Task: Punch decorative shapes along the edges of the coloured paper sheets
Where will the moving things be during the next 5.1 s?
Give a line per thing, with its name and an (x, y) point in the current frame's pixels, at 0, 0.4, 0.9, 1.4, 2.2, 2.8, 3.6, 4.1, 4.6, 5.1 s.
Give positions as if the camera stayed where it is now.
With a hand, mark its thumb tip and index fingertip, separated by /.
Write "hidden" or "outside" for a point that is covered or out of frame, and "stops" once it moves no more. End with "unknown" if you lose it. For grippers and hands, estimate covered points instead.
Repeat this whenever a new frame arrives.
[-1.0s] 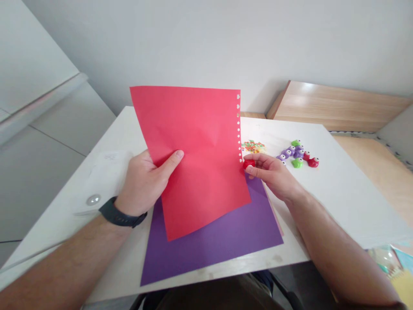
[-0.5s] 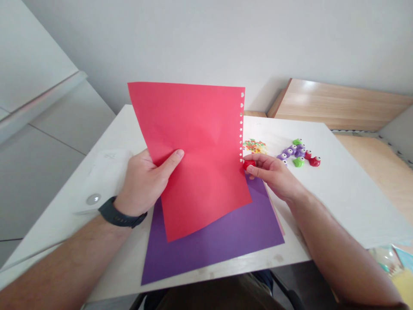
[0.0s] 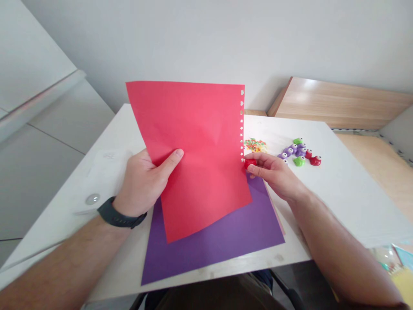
right hand: (247, 168)/(244, 159) (248, 167)/(245, 158) (248, 167)/(245, 159) (247, 168)/(245, 159) (247, 168)/(244, 160) (243, 174)/(241, 162) (241, 174)/(241, 164) stops

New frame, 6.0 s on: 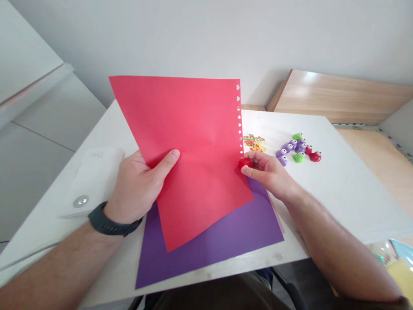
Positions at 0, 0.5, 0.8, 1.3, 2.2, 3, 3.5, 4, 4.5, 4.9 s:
red frog-shaped craft punch: (245, 164) (245, 163) (245, 164) (245, 164) (246, 162) (247, 162) (247, 161) (249, 159) (250, 156) (257, 150)
right hand: (239, 169)/(241, 162) (242, 168)/(241, 162) (242, 168)/(241, 163) (242, 168)/(241, 162) (243, 166)/(242, 161) (244, 164)/(243, 159) (245, 163)/(244, 158) (247, 161)/(246, 157) (251, 155)/(248, 155) (250, 155)/(253, 146)

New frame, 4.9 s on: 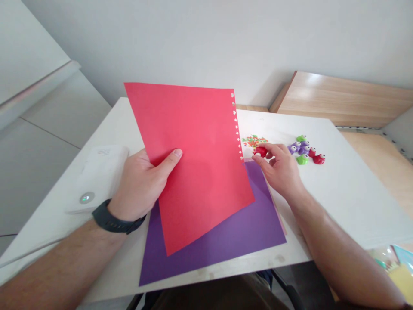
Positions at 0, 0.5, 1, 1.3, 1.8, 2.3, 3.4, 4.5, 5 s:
red frog-shaped craft punch: (260, 152) (258, 152) (258, 152) (259, 150) (254, 161) (254, 162) (260, 151) (257, 151) (257, 152)
right hand: (253, 156)/(256, 147) (254, 158)/(257, 145) (254, 159)/(257, 144) (255, 158)/(259, 142) (252, 162)/(250, 154) (252, 168)/(250, 160) (258, 158)/(257, 143) (253, 161)/(259, 144) (253, 162)/(259, 144)

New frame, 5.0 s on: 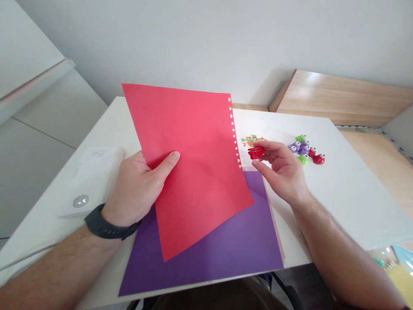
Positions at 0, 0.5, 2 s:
right hand: (252, 162)/(258, 145) (251, 165)/(257, 145) (264, 147)/(257, 156)

